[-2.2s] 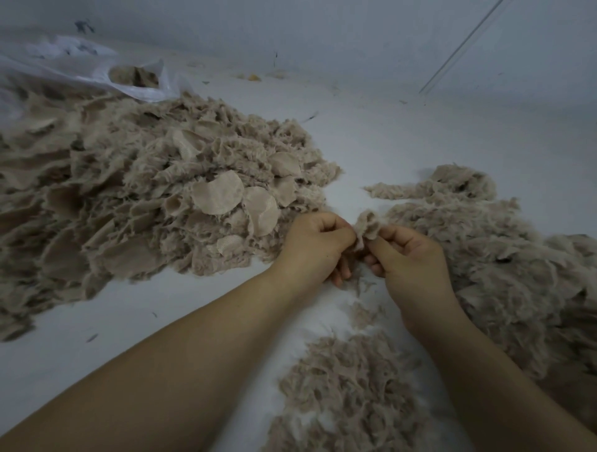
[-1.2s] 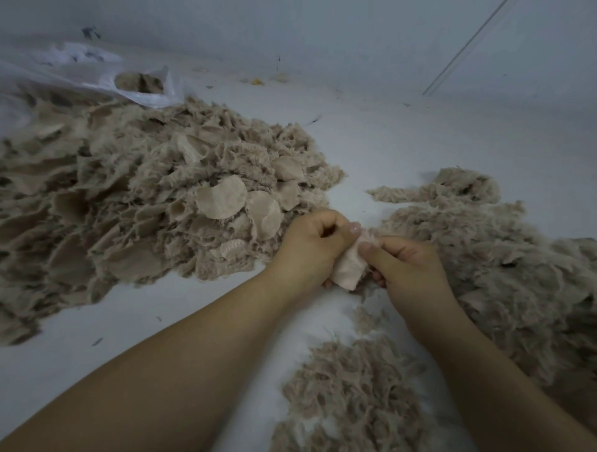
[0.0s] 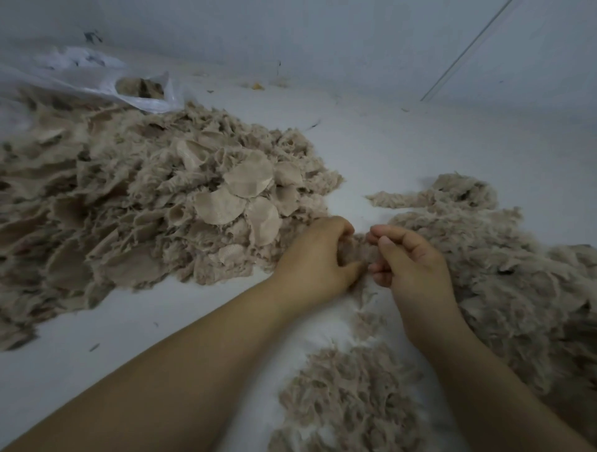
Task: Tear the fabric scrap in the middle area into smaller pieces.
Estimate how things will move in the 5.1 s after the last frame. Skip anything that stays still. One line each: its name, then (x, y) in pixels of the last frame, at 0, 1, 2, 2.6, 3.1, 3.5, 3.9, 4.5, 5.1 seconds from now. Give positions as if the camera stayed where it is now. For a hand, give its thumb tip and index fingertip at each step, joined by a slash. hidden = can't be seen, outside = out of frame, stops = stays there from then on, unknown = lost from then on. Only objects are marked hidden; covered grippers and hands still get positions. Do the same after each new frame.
curled beige fabric scrap: (355, 251) (347, 245) (339, 253) (366, 247) (358, 241) (365, 248) (370, 251) (374, 251) (355, 254)
left hand: (358, 263)/(351, 242) (314, 207)/(319, 222) (343, 220)/(354, 219) (363, 248)/(360, 240) (348, 228)/(360, 239) (363, 234)/(349, 241) (344, 222)/(347, 242) (369, 246)/(359, 264) (349, 242)/(348, 249)
right hand: (382, 238)/(372, 231) (385, 244)/(379, 240) (343, 254)/(347, 254) (375, 230)/(369, 248) (361, 239)/(363, 225) (362, 244)/(372, 222) (376, 238)/(372, 238) (378, 230)/(363, 247) (361, 254)/(360, 244)

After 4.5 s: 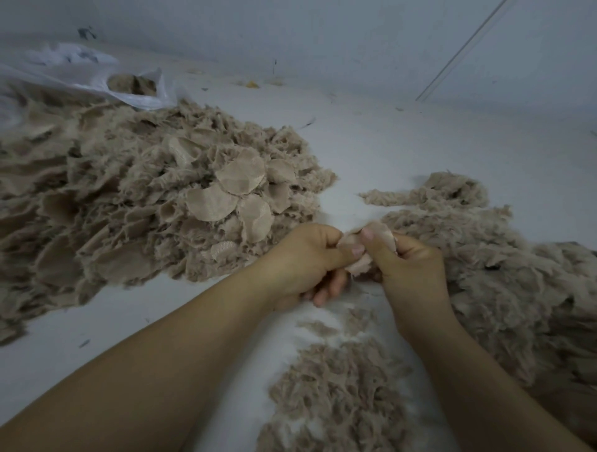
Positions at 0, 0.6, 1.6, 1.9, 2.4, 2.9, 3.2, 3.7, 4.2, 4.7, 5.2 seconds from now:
curled beige fabric scrap: (365, 248) (346, 252) (345, 257) (342, 268) (354, 250) (356, 240) (271, 166) (272, 179) stops
left hand: (359, 244)/(350, 261) (340, 239)/(339, 247) (358, 233)/(347, 226) (343, 228)/(345, 238) (373, 254)/(341, 275) (348, 230)/(340, 267) (293, 179)/(306, 190) (337, 228)/(344, 241) (345, 222)/(342, 248) (359, 237)/(341, 255) (335, 203)/(337, 248)
right hand: (368, 227)/(354, 244) (353, 251)/(351, 241) (359, 233)/(348, 258) (353, 242)/(344, 262) (370, 236)/(360, 245) (357, 233)/(360, 262) (384, 234)/(373, 236) (370, 247)/(359, 235) (358, 239)/(358, 238) (367, 233)/(352, 251) (371, 231)/(362, 246)

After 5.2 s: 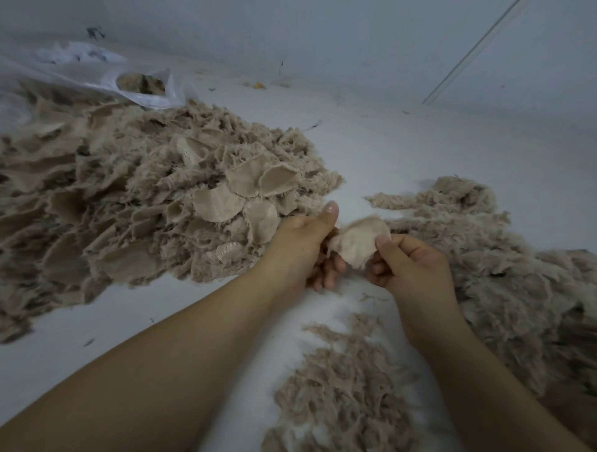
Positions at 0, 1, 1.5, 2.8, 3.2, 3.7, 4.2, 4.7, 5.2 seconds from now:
round frayed beige fabric scrap: hidden hidden hidden (368, 258) (361, 272) (354, 276) (353, 240) (361, 260) (364, 263)
left hand: (343, 206)/(344, 251) (355, 232)/(344, 259) (379, 257)/(394, 244) (349, 259)/(364, 250) (359, 262)/(357, 250) (365, 254)/(363, 250) (348, 226)/(348, 220) (370, 239)/(359, 238) (354, 244)/(366, 228)
right hand: (379, 234)/(369, 250) (373, 232)/(367, 258) (402, 227)/(383, 234) (388, 240)/(381, 228) (377, 242)/(371, 227) (371, 241)/(365, 236) (365, 236)/(357, 238) (368, 241)/(360, 241) (359, 246)/(372, 244)

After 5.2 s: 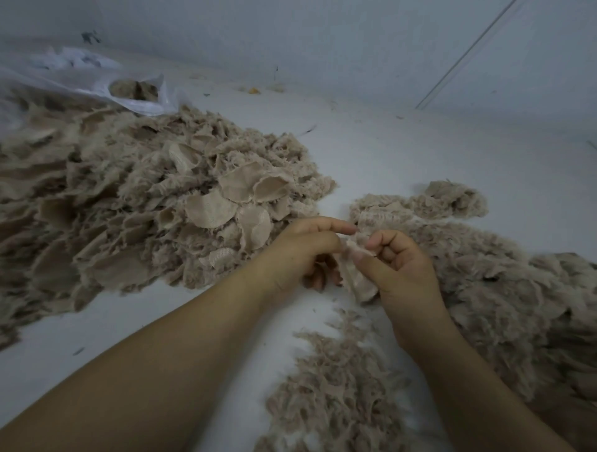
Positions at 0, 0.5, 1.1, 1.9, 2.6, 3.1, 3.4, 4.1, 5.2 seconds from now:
round frayed beige fabric scrap: (356, 268) (350, 275) (360, 263) (364, 259) (358, 261) (286, 211) (244, 182) stops
ragged beige fabric scrap: hidden hidden hidden hidden hidden hidden hidden (332, 225) (357, 259)
left hand: (346, 249)/(358, 233) (357, 247)/(355, 248) (372, 239)/(333, 268) (350, 251)/(335, 272) (358, 247)/(349, 259) (328, 225)/(323, 176) (347, 255)/(348, 260) (314, 208)/(307, 226) (346, 231)/(342, 247)
right hand: (351, 251)/(364, 249) (351, 257)/(360, 241) (364, 241)/(366, 236) (380, 234)/(366, 244) (368, 239)/(354, 248) (377, 244)/(367, 235) (370, 247)/(361, 237) (378, 248)/(372, 249) (348, 248)/(341, 263)

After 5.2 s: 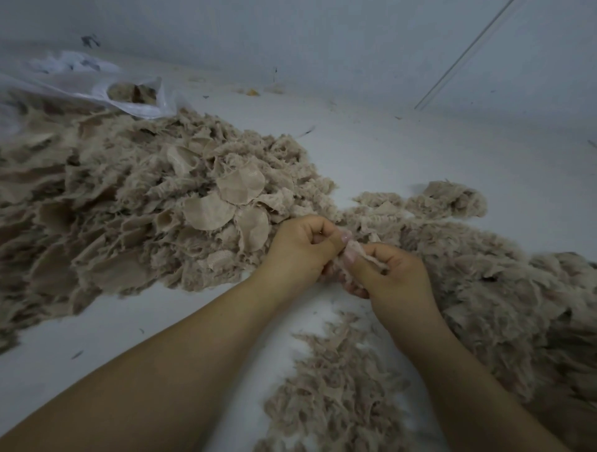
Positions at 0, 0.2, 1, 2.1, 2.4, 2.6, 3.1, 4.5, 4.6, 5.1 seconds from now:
ragged beige fabric scrap: (355, 260) (358, 260) (350, 253) (331, 202) (215, 176) stops
long frayed beige fabric scrap: hidden hidden hidden hidden (369, 255) (374, 259) (358, 244) (358, 244) (355, 243) (350, 237)
left hand: (344, 232)/(340, 248) (353, 223)/(350, 235) (340, 218)/(342, 248) (324, 201)/(328, 232) (361, 260)/(374, 230) (360, 262)/(369, 264) (340, 233)/(340, 245) (339, 246)/(336, 237) (338, 249)/(338, 237) (334, 226)/(352, 246)
right hand: (346, 250)/(339, 265) (357, 240)/(342, 268) (353, 245)/(349, 268) (379, 231)/(363, 264) (400, 236)/(386, 229) (395, 236)/(377, 230) (376, 239)/(364, 259) (390, 239)/(389, 224) (372, 231)/(367, 243) (377, 239)/(372, 227)

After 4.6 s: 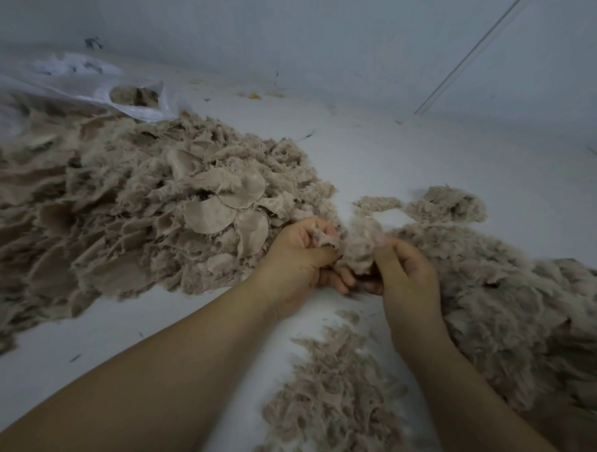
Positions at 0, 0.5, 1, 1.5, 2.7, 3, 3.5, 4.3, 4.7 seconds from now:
long frayed beige fabric scrap: (354, 248) (350, 242) (357, 257) (360, 257) (232, 105) hidden hidden hidden hidden
crumpled beige fabric scrap: hidden hidden hidden hidden (358, 242) (359, 250) (342, 245) (354, 253) (358, 255)
left hand: (338, 254)/(338, 242) (334, 231)/(352, 251) (340, 233)/(336, 252) (340, 230)/(326, 254) (301, 175)/(298, 156) (347, 250)/(360, 242) (336, 222)/(336, 241) (352, 237)/(350, 242) (356, 253)/(360, 250)
right hand: (372, 236)/(367, 248) (377, 244)/(372, 232) (359, 246)/(350, 241) (377, 238)/(358, 234) (375, 251)/(373, 240) (368, 255)/(366, 239) (357, 256)/(352, 248) (379, 234)/(363, 230) (373, 244)/(384, 231)

